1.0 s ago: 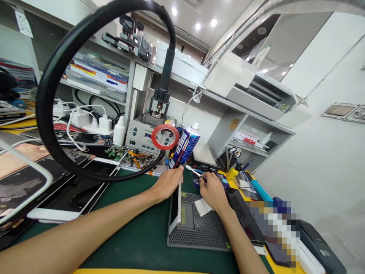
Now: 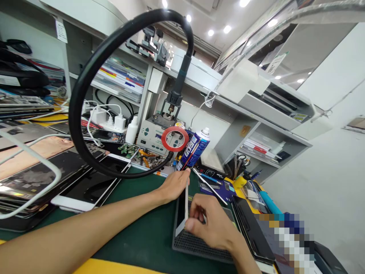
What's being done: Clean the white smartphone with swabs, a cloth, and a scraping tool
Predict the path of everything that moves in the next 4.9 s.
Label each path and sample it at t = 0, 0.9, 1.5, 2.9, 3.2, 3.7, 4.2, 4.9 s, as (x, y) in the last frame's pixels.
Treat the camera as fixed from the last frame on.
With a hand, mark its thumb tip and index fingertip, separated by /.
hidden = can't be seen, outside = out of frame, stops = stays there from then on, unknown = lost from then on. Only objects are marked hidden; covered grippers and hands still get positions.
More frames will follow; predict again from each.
small white cloth: (212, 212) (212, 212) (212, 212) (212, 212) (212, 212) (209, 213) (203, 206) (186, 192)
right hand: (183, 223)/(194, 221) (177, 216)/(189, 237) (181, 215)/(190, 236) (203, 194)/(210, 212) (215, 201)/(214, 198) (210, 208)/(211, 207) (207, 199)/(210, 204) (187, 180)/(193, 185)

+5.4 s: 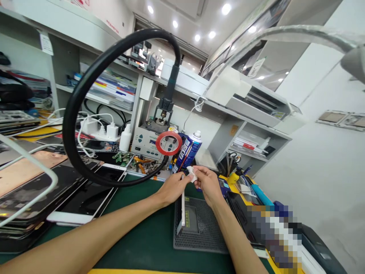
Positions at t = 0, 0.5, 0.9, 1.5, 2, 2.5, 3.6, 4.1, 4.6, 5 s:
white smartphone: (182, 208) (197, 204) (193, 193) (197, 197) stops
small white cloth: (192, 174) (210, 176) (216, 179) (213, 197) (210, 212) (204, 197) (203, 212) (203, 208) (203, 206) (201, 210)
left hand: (191, 174)/(185, 185) (203, 181)/(202, 185) (202, 194)/(202, 174) (198, 205)/(204, 194) (204, 214)/(203, 194) (200, 205)/(203, 195) (206, 211)/(201, 197) (203, 205)/(200, 196) stops
right hand: (193, 169)/(192, 168) (207, 170)/(205, 169) (211, 169)/(206, 166) (204, 186)/(198, 186) (207, 205)/(200, 204) (204, 188)/(198, 187) (205, 203)/(199, 205) (201, 194)/(197, 197) (202, 191)/(203, 193) (200, 192)/(204, 194)

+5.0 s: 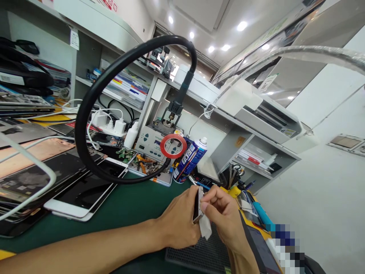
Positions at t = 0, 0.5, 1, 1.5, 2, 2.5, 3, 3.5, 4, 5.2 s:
white smartphone: (198, 205) (199, 205) (197, 205) (199, 214) (198, 230) (199, 228) (200, 217) (196, 206) (198, 205) (185, 208)
small white cloth: (205, 223) (206, 206) (204, 216) (207, 217) (208, 231) (209, 222) (207, 220) (202, 215) (204, 201) (199, 204)
left hand: (202, 218)/(200, 206) (197, 217)/(202, 203) (200, 216)/(199, 205) (198, 224)/(202, 209) (199, 240)/(204, 226) (198, 237)/(202, 227) (200, 228)/(202, 214) (200, 219)/(200, 204) (197, 215)/(198, 206) (180, 211)/(167, 209)
right hand: (202, 202)/(205, 205) (204, 186)/(203, 190) (203, 198)/(204, 199) (205, 197)/(205, 198) (207, 210)/(207, 210) (208, 198)/(206, 203) (207, 204)/(205, 206) (202, 199)/(200, 200) (204, 187)/(199, 190) (199, 205)/(194, 205)

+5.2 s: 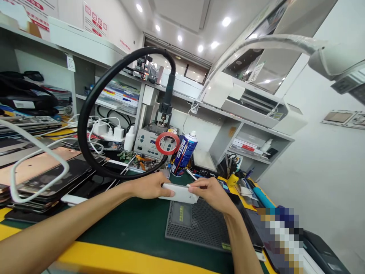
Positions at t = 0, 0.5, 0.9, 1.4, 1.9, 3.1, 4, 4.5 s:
small white cloth: (191, 189) (187, 189) (166, 190) (188, 194) (201, 197) (178, 192) (197, 196) (203, 197)
right hand: (190, 188)/(187, 190) (185, 188)/(184, 191) (162, 183)/(168, 189) (181, 189)/(186, 190) (196, 189)/(200, 191) (173, 187)/(179, 187) (193, 190)/(197, 190) (201, 192)/(203, 191)

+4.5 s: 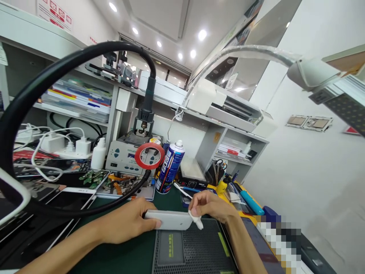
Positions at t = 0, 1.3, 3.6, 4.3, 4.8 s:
small white cloth: (197, 220) (181, 219) (199, 220) (153, 222) (168, 222)
left hand: (160, 222)/(149, 230) (156, 229)/(142, 229) unknown
right hand: (194, 215)/(195, 212) (175, 214)/(180, 213) (198, 217)/(195, 217) (153, 209)/(158, 222) (165, 210)/(171, 219)

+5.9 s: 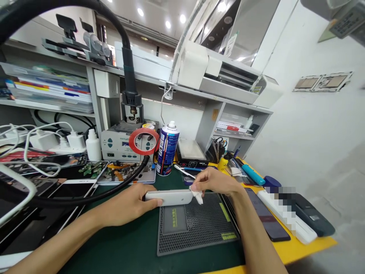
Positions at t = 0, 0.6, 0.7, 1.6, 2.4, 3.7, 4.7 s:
white smartphone: (169, 198) (172, 203) (172, 202) (173, 199) (184, 188) (173, 194) (173, 194)
small white cloth: (197, 196) (198, 198) (198, 198) (199, 196) (201, 178) (189, 189) (187, 189)
left hand: (163, 200)/(152, 208) (161, 208)/(152, 209) (162, 208)/(156, 207) (171, 204)/(166, 199) (188, 188)/(183, 195) (182, 189)/(182, 192) (181, 188)/(182, 192)
right hand: (194, 188)/(194, 193) (191, 192)/(193, 194) (191, 192)/(192, 193) (196, 192)/(194, 194) (199, 170)/(199, 174) (184, 178)/(188, 182) (185, 177)/(187, 182)

